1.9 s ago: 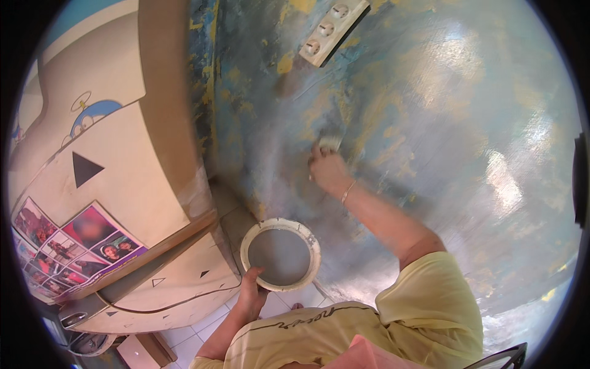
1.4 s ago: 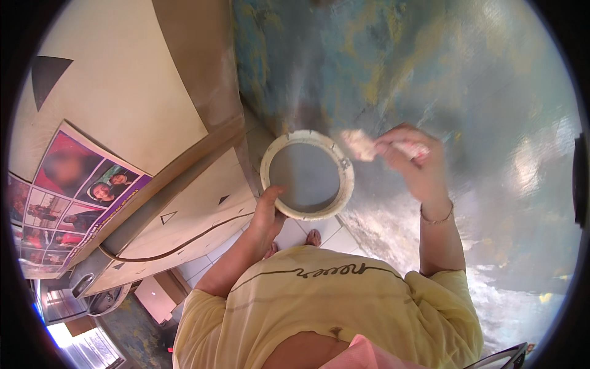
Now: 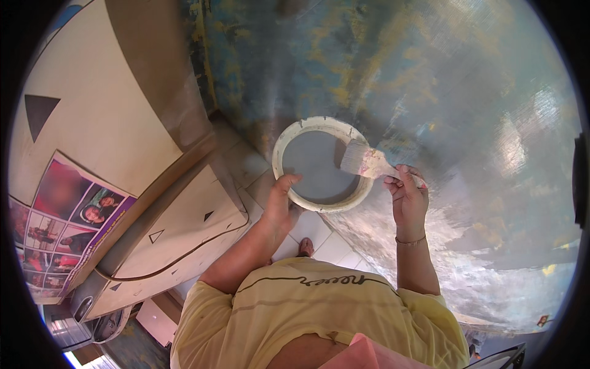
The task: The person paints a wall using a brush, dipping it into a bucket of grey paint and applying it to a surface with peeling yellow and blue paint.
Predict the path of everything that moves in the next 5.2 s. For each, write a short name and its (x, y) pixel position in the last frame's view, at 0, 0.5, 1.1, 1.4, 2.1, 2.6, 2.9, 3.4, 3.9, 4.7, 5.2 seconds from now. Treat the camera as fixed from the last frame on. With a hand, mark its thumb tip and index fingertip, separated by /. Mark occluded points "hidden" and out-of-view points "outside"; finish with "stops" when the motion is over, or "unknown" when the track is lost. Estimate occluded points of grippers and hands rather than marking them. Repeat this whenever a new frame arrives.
white bucket of grey paint: (323, 164) (327, 162) (333, 160) (328, 157) (300, 159) (292, 177) (289, 178) (285, 184) (291, 189) (275, 233) (283, 239)
paintbrush with pale handle: (373, 164) (369, 167) (375, 164) (374, 159) (404, 19) (347, 102) (368, 41) (348, 84) (369, 27) (323, 127) (339, 105)
left hand: (299, 173)/(303, 168) (302, 170)/(304, 161) (304, 168)/(309, 161) (298, 166)/(305, 159) (276, 170)/(281, 163) (268, 188)/(273, 182) (267, 190)/(272, 184) (262, 198)/(267, 189) (267, 204)/(274, 197) (260, 252)/(260, 238) (273, 263)/(267, 248)
right hand: (405, 169)/(400, 167) (402, 174)/(396, 173) (405, 170)/(399, 171) (404, 163)/(396, 164) (414, 13)/(411, 11) (344, 100)/(344, 97) (372, 47)/(371, 43) (355, 87)/(350, 86) (370, 30)/(367, 31) (326, 139)/(324, 136) (384, 30)/(384, 27)

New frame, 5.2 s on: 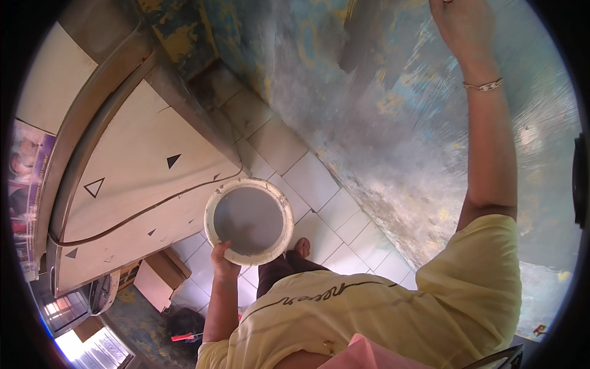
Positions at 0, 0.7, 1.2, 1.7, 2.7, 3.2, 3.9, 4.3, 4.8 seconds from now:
white bucket of grey paint: (249, 221) (263, 218) (266, 212) (264, 210) (260, 206) (262, 203) (268, 193) (278, 179) (285, 170)
paintbrush with pale handle: (360, 88) (405, 51) (369, 77) (356, 56) (338, 17) outside hidden outside hidden
left hand: (228, 243)/(231, 224) (242, 240)/(246, 223) (243, 233)/(249, 216) unknown
right hand: outside (400, 60)/(399, 56) (373, 83)/(369, 81) (344, 77)/(348, 69) (319, 47)/(326, 35) outside outside outside unknown

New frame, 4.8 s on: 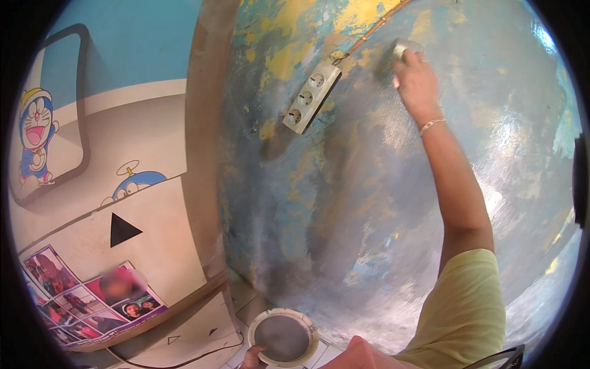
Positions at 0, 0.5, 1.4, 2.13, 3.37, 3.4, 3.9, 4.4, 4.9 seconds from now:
paintbrush with pale handle: (400, 54) (389, 68) (337, 117) (326, 129) (302, 237) (302, 244) (322, 142) (295, 252) (327, 152)
right hand: (397, 82)/(398, 76) (387, 96)/(388, 94) (321, 151)/(324, 143) (311, 160)/(314, 155) (290, 256)/(295, 248) (289, 259)/(294, 252) (323, 161)/(317, 158) (288, 267)/(289, 262) (321, 175)/(321, 173)

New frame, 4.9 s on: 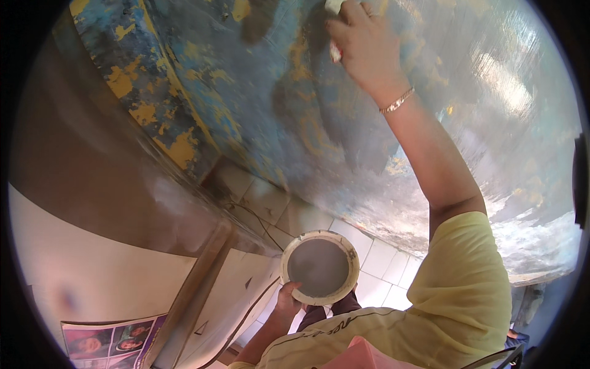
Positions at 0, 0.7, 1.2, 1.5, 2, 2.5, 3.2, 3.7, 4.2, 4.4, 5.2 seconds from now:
white bucket of grey paint: (320, 268) (312, 278) (318, 275) (315, 274) (320, 266) (318, 265) (320, 267) (321, 269) (322, 266) (322, 268) (322, 262)
paintbrush with pale handle: (334, 11) (348, 164) (394, 120) (366, 182) (437, 79) (373, 164) (374, 142) (391, 98) (367, 132) (365, 145) (384, 99)
right hand: (333, 45)/(333, 42) (346, 182)/(345, 178) (384, 151)/(384, 141) (364, 200)/(364, 195) (427, 115)/(423, 105) (374, 175)/(372, 172) (368, 167)/(367, 158) (397, 107)/(390, 105) (367, 156)/(365, 149) (370, 152)/(368, 151) (389, 113)/(387, 106)

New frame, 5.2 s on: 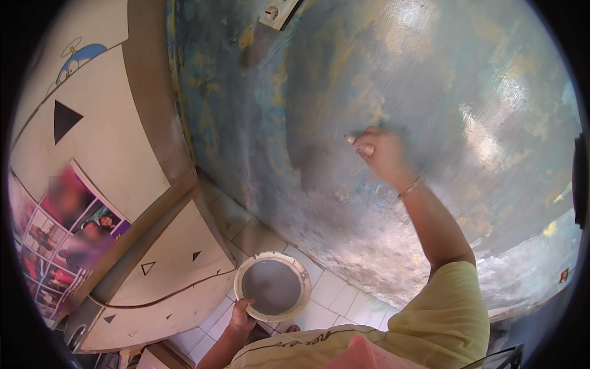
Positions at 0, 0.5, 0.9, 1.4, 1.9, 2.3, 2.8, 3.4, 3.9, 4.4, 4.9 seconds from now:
white bucket of grey paint: (273, 287) (270, 287) (268, 287) (270, 287) (272, 288) (279, 291) (284, 300) (297, 298) (293, 305) (341, 310) (430, 307)
paintbrush with pale handle: (356, 143) (390, 58) (339, 179) (420, 39) (352, 215) (442, 103) (358, 239) (382, 314) (371, 363) (440, 312) (473, 299)
left hand: (252, 301)/(259, 289) (249, 300)/(257, 288) (248, 298)/(255, 288) (249, 299)/(257, 290) (253, 301)/(259, 291) (262, 306)/(267, 295) (265, 314)/(269, 301) (276, 311)/(282, 299) (271, 317)/(275, 304) (322, 322)/(322, 309) (421, 320)/(410, 307)
right hand: (357, 156)/(357, 150) (386, 62)/(381, 63) (343, 189)/(341, 184) (422, 61)/(418, 55) (352, 220)/(351, 220) (436, 128)/(434, 123) (357, 246)/(356, 245) (379, 315)/(380, 316) (372, 360)/(372, 360) (445, 315)/(445, 315) (482, 286)/(477, 291)

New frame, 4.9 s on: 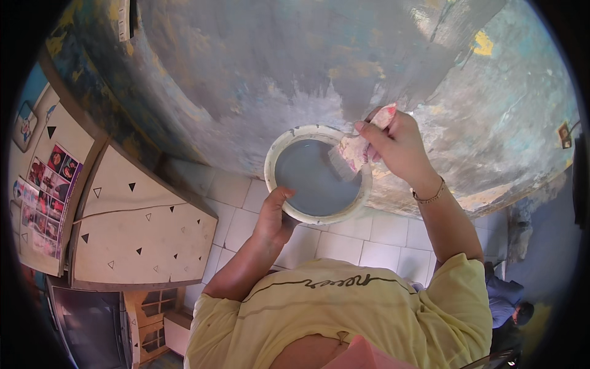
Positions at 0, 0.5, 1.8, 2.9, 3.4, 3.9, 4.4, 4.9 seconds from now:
white bucket of grey paint: (318, 175) (339, 160) (312, 91) (228, 94) (197, 131) (178, 123) stops
paintbrush with pale handle: (358, 149) (376, 132) (375, 74) hidden hidden hidden hidden hidden
left hand: (292, 188)/(296, 179) (315, 169)/(318, 164) (281, 95)/(294, 96) (202, 113)/(218, 100) (182, 152)/(187, 146) (164, 144)/(170, 137) stops
right hand: (360, 125)/(366, 138) (385, 112)/(387, 121) (414, 67)/(407, 68) unknown

